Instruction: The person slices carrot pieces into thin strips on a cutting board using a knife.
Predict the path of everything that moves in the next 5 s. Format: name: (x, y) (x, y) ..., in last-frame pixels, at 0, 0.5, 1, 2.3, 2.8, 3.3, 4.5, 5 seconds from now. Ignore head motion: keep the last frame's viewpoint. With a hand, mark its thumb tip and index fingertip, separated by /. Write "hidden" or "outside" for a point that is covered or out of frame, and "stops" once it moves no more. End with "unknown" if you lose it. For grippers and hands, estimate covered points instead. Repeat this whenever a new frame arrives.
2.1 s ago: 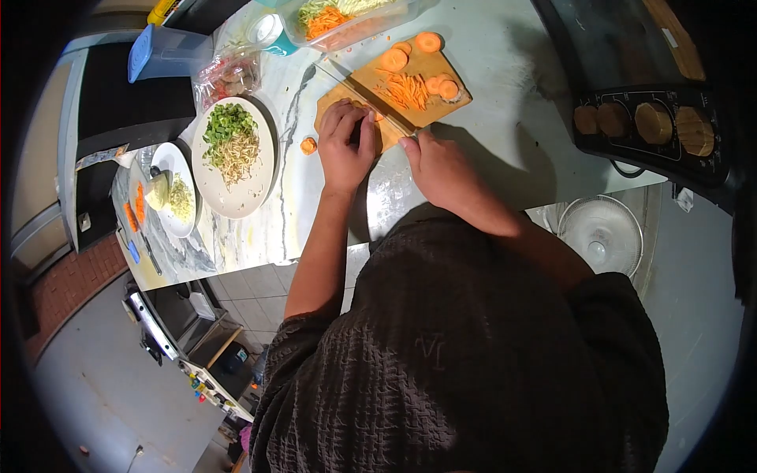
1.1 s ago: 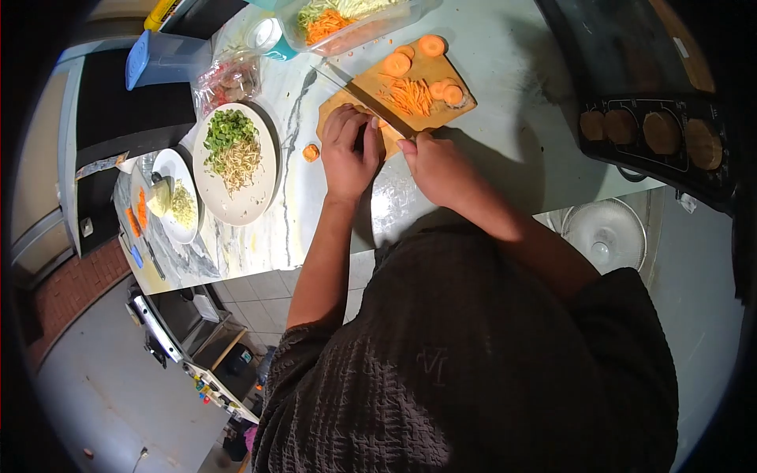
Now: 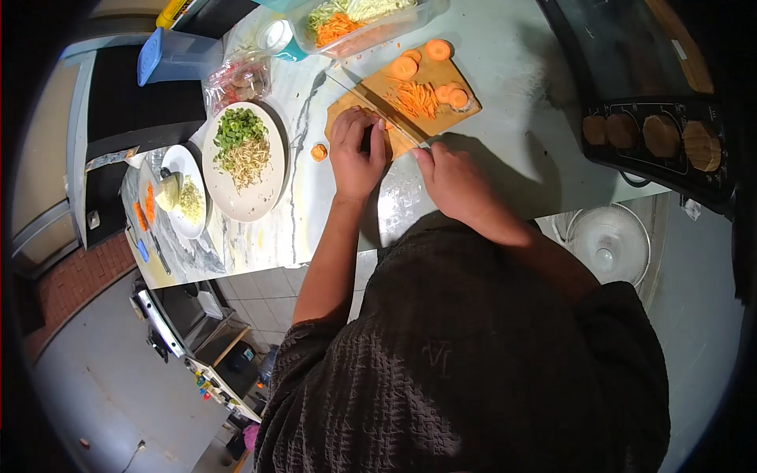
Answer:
right hand: (416, 152)/(435, 163) (414, 153)/(433, 163) (413, 153)/(432, 165) (428, 153)/(447, 164) (417, 155)/(435, 168) (412, 159)/(432, 170) (427, 160)/(447, 171) (435, 152)/(453, 168)

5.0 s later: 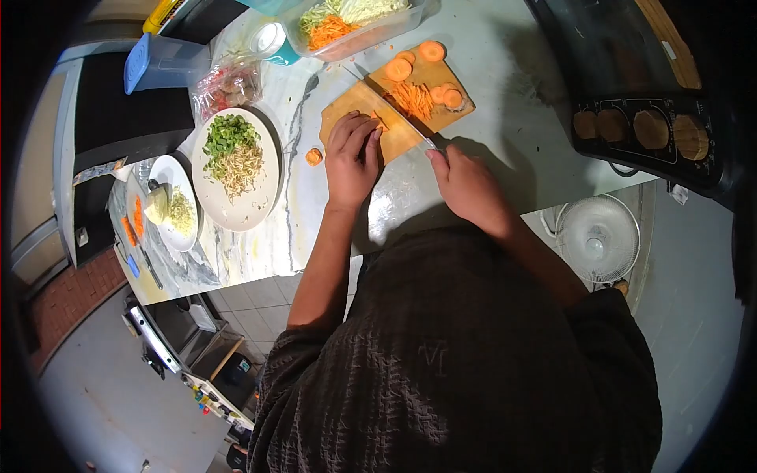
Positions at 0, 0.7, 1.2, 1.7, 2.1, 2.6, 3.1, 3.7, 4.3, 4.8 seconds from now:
kitchen knife: (395, 111) (395, 110) (388, 113) (385, 115) (381, 116) (379, 114) (383, 118) (373, 111) (390, 112) (390, 111)
right hand: (432, 152)/(450, 167) (432, 152)/(448, 165) (426, 155)/(444, 166) (419, 153)/(437, 164) (410, 156)/(431, 165) (406, 152)/(426, 159) (416, 158)/(436, 166) (401, 143)/(422, 149) (428, 152)/(447, 160) (426, 152)/(445, 163)

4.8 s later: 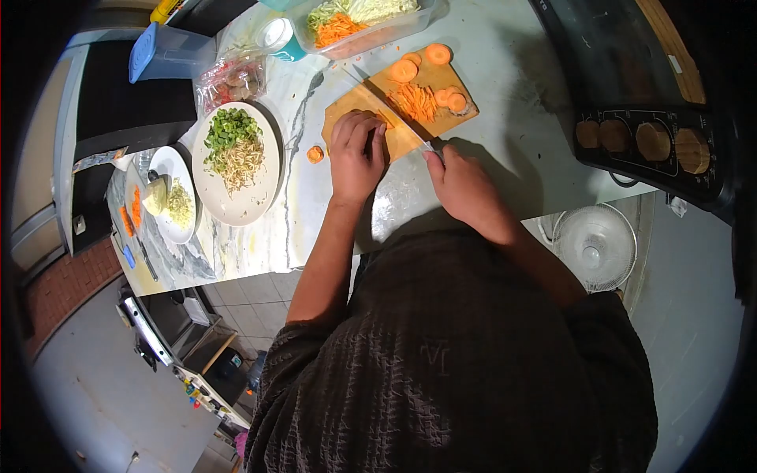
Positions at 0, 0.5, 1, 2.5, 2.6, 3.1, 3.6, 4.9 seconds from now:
right hand: (428, 154)/(446, 166) (420, 157)/(439, 165) (412, 157)/(433, 164) (416, 156)/(436, 167) (417, 157)/(436, 167) (410, 151)/(429, 161) (431, 162)/(450, 169) (415, 155)/(434, 168)

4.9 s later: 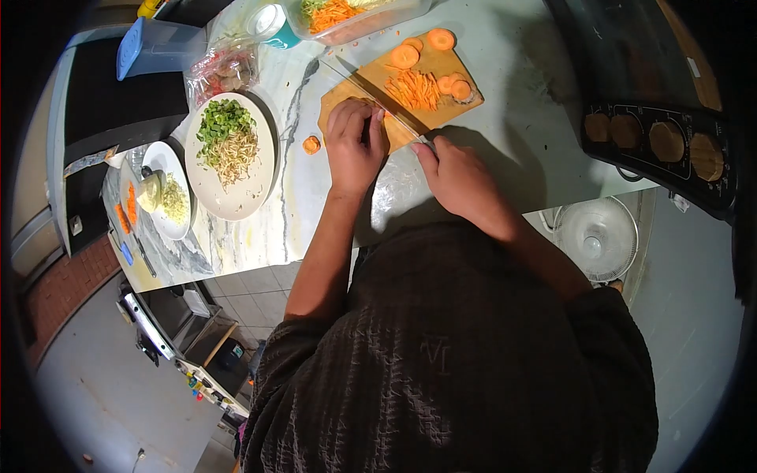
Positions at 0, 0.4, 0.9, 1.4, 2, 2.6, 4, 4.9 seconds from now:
kitchen knife: (381, 105) (381, 106) (380, 105) (375, 102) (390, 109) (390, 102) (386, 105) (400, 102)
right hand: (417, 146)/(436, 159) (415, 147)/(435, 160) (411, 149)/(432, 159) (404, 139)/(425, 151) (427, 150)/(447, 161) (429, 144)/(446, 154) (419, 139)/(441, 143) (442, 144)/(463, 149)

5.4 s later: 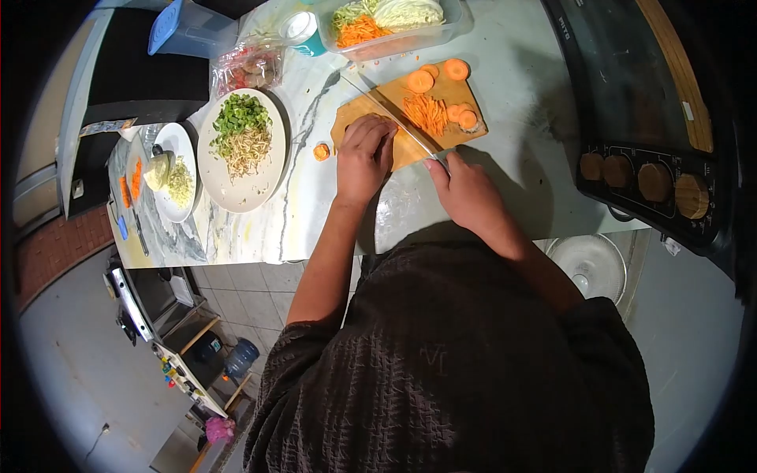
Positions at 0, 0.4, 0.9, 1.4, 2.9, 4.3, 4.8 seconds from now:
left hand: (391, 133)/(391, 129) (392, 134)/(391, 129) (391, 134)/(390, 129) (391, 133)/(390, 128) (391, 134)/(391, 128) (386, 131)/(384, 128) (379, 127)/(373, 131)

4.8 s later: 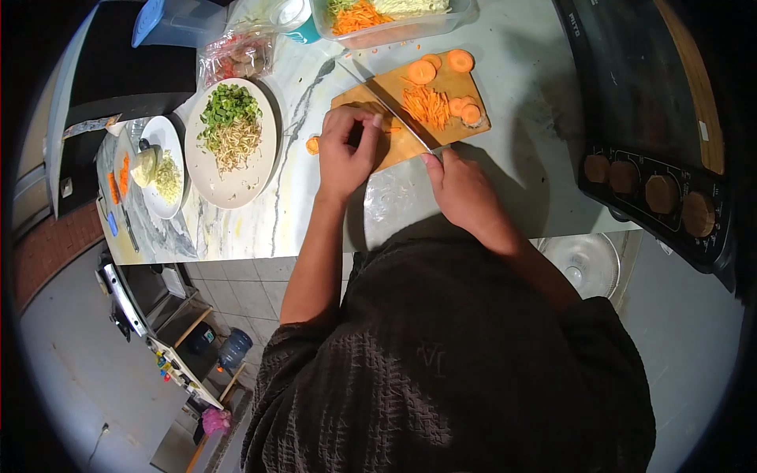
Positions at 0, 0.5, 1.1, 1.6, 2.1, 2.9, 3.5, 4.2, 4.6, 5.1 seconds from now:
kitchen knife: (394, 114) (395, 113) (393, 118) (419, 114) (429, 138) (505, 122) (513, 136) (423, 135) (424, 133) (401, 131)
round carrot slice: (421, 71) (421, 71) (421, 71) (421, 71) (421, 71) (425, 71) (416, 70) (369, 120) (391, 120) (392, 124)
left hand: (377, 120)/(370, 124) (388, 127)/(384, 123) (389, 125)/(385, 124) (385, 123)/(381, 117) (429, 111)/(411, 94) (419, 89)/(409, 70) (429, 78)/(411, 72) (362, 124)/(360, 121) (374, 118)/(372, 113) (376, 107)/(378, 131)
right hand: (426, 157)/(442, 168) (429, 157)/(444, 170) (423, 154)/(441, 163) (456, 158)/(473, 161) (456, 167)/(480, 165) (511, 186)/(513, 189) (519, 198)/(516, 196) (455, 185)/(467, 197) (460, 180)/(467, 192) (439, 169)/(446, 182)

